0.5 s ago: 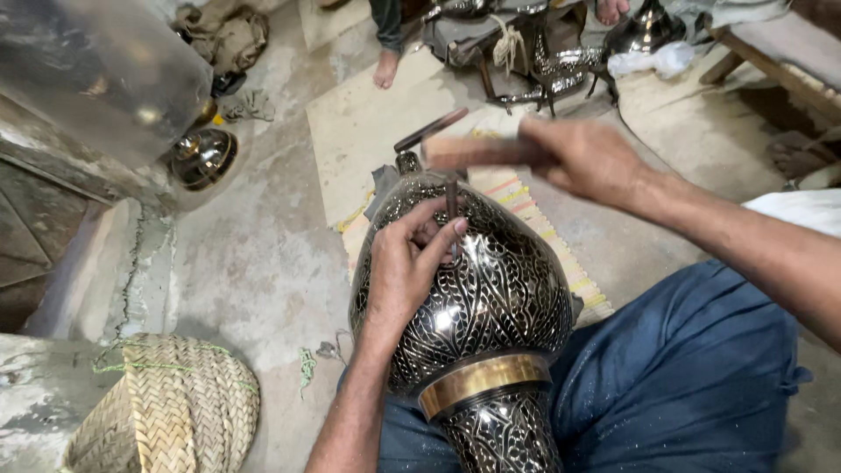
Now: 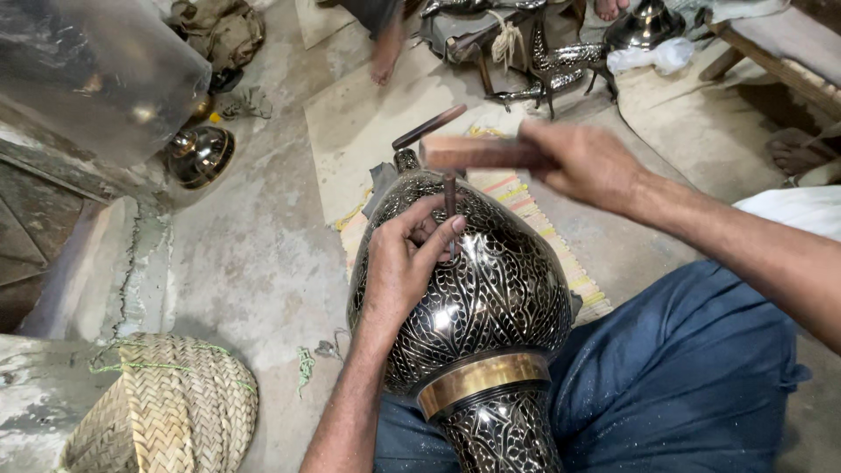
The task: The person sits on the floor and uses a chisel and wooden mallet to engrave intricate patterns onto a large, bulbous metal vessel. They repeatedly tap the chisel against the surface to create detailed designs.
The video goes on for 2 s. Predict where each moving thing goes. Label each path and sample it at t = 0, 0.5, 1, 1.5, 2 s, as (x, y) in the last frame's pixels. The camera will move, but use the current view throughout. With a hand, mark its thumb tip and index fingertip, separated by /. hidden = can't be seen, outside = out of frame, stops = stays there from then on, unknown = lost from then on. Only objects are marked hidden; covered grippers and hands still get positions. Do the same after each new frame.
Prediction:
wooden mallet: (497, 152) (561, 91) (501, 154) (496, 163) (519, 136)
right hand: (527, 172)/(531, 146) (523, 130)/(533, 115) (525, 172)/(522, 143) (520, 181)/(520, 159) (519, 185)/(523, 156)

